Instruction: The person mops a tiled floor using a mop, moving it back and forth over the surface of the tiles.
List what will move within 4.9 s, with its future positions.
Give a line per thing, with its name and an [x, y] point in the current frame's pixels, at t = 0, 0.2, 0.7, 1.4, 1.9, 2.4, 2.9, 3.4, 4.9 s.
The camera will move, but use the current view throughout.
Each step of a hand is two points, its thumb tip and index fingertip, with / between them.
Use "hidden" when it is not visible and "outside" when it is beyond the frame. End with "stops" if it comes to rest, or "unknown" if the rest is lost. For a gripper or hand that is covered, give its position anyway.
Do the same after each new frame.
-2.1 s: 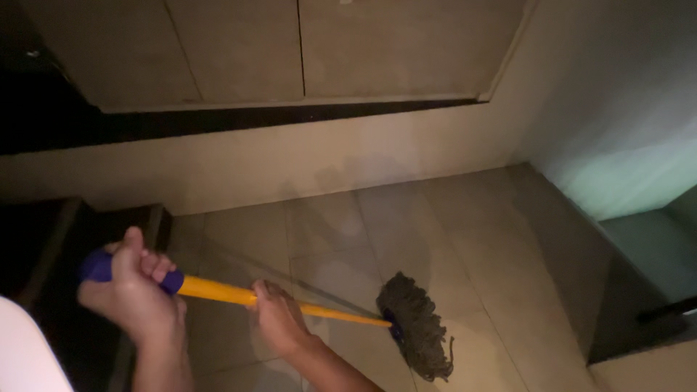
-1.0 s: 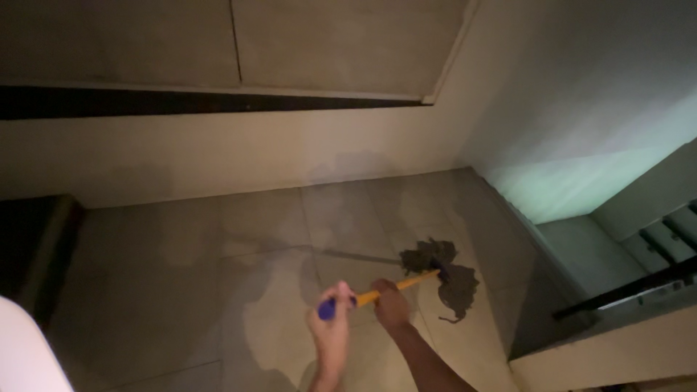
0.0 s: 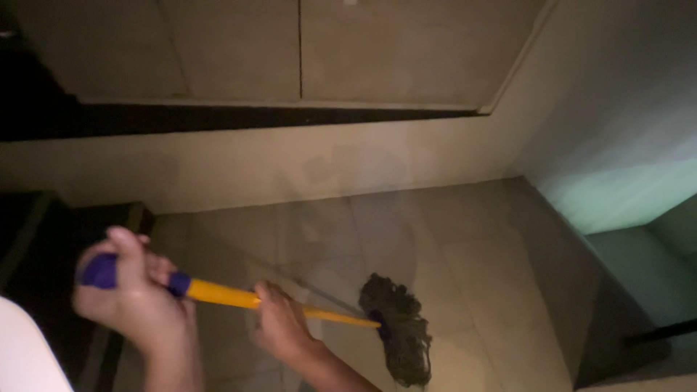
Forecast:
string mop with yellow handle: [310, 311] [349, 284] [453, 268] [328, 275] [282, 269] [403, 244] [415, 229] [299, 243] [361, 195]
left hand: [123, 229]/[132, 251] [207, 229]/[212, 240] [396, 269]/[400, 273] [165, 218]/[171, 226] [101, 204]/[113, 221] [326, 238]/[329, 238] [346, 211]/[348, 212] [142, 145]/[153, 155] [260, 154]/[266, 161]
right hand: [262, 323]/[257, 296] [309, 287]/[302, 274] [424, 286]/[425, 275] [286, 271]/[284, 269] [246, 285]/[242, 269] [378, 259]/[376, 252] [394, 249]/[396, 230] [262, 250]/[264, 243] [343, 201]/[336, 210]

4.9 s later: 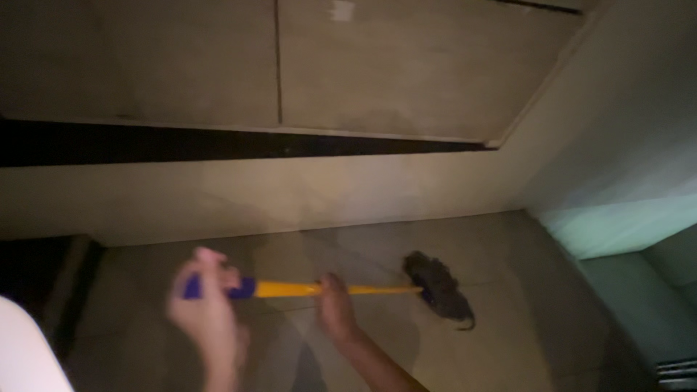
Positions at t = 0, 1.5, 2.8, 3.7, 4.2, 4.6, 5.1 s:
string mop with yellow handle: [353, 290] [398, 268] [220, 270] [395, 272] [237, 321] [259, 286] [400, 296]
left hand: [208, 255]/[219, 262] [315, 244]/[319, 250] outside [283, 220]/[289, 226] outside outside [255, 237]/[267, 236]
right hand: [329, 279]/[320, 288] [372, 274]/[373, 277] [185, 263]/[180, 279] [365, 274]/[362, 263] [184, 335]/[186, 318] [184, 280]/[199, 287] [357, 296]/[355, 293]

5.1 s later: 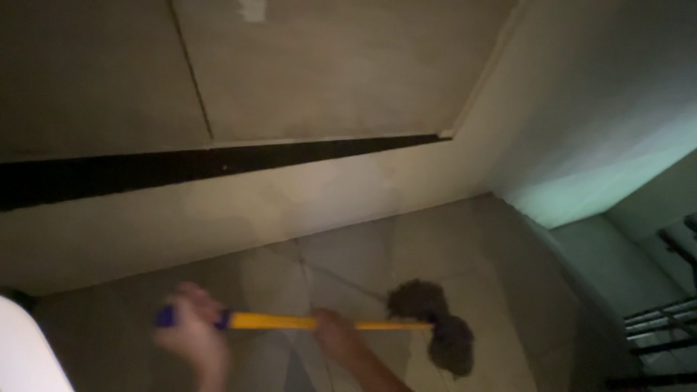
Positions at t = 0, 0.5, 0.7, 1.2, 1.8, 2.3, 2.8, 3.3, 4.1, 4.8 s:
string mop with yellow handle: [358, 326] [386, 328] [326, 345] outside [386, 360] [456, 389] outside outside outside outside
left hand: [177, 293]/[192, 290] [242, 285]/[249, 296] [119, 302]/[128, 314] outside [213, 341]/[208, 338] [349, 388]/outside outside outside outside outside
right hand: [316, 327]/[315, 323] [349, 326]/[357, 303] [290, 341]/[294, 317] outside [341, 356]/[338, 344] [416, 384]/[417, 366] outside outside outside outside

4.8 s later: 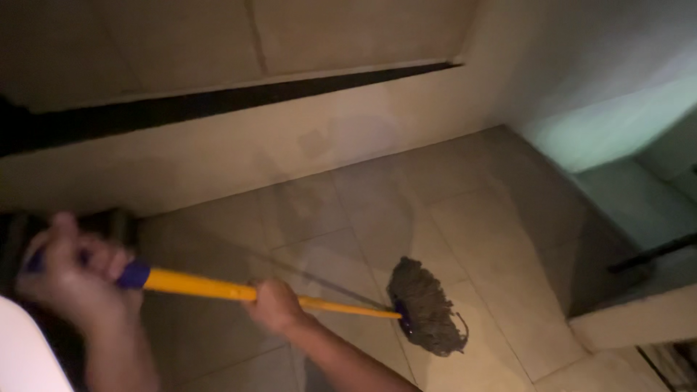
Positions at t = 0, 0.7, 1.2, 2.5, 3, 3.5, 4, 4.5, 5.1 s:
string mop with yellow handle: [306, 302] [437, 290] [495, 305] [474, 383] outside outside outside outside outside
left hand: [62, 215]/[72, 238] [298, 273]/[296, 274] [389, 300]/[391, 306] [302, 375]/[302, 384] outside outside outside outside outside
right hand: [244, 302]/[250, 294] [380, 300]/[381, 293] [441, 310]/[441, 299] [403, 384]/[402, 370] [460, 391]/[462, 387] outside outside outside outside

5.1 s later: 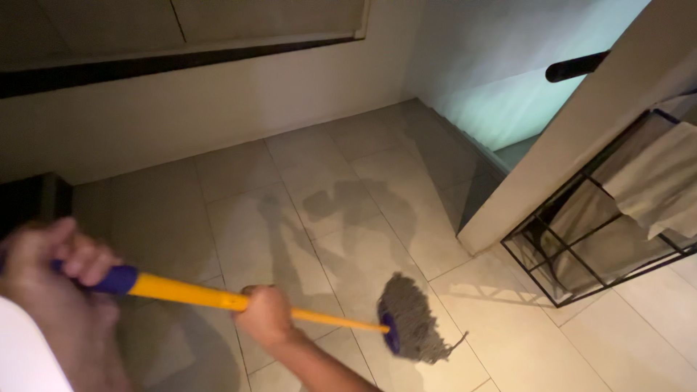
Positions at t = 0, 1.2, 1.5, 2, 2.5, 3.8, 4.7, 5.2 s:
string mop with yellow handle: [298, 314] [491, 345] [413, 368] outside outside outside outside outside
left hand: [59, 232]/[56, 251] [394, 332]/[400, 343] [237, 344]/[241, 363] [99, 384]/outside [367, 379]/[365, 389] outside outside outside
right hand: [235, 304]/[238, 300] [444, 340]/[441, 335] [350, 350]/[346, 341] outside/[274, 387] [420, 383]/[421, 378] outside outside outside

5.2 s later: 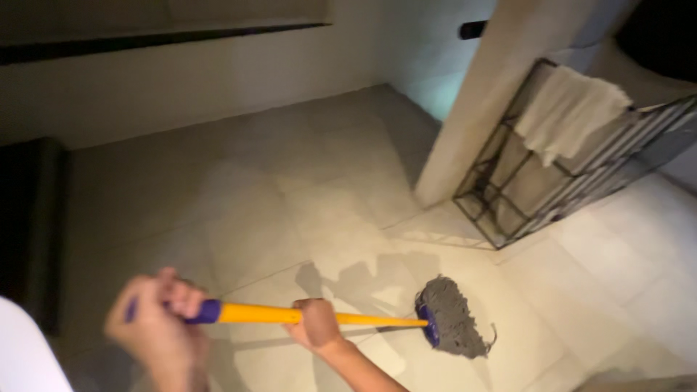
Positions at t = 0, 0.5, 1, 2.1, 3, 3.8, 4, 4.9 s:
string mop with yellow handle: [343, 319] [246, 361] [410, 320] outside [490, 364] outside outside [508, 363]
left hand: [160, 276]/[160, 290] outside [276, 288]/[272, 289] [12, 370]/outside [382, 341]/[387, 352] outside outside [414, 360]/[419, 376]
right hand: [283, 320]/[293, 317] [171, 366]/[177, 360] [358, 322]/[356, 317] outside/[234, 388] [434, 355]/[433, 346] outside outside [459, 359]/[467, 353]

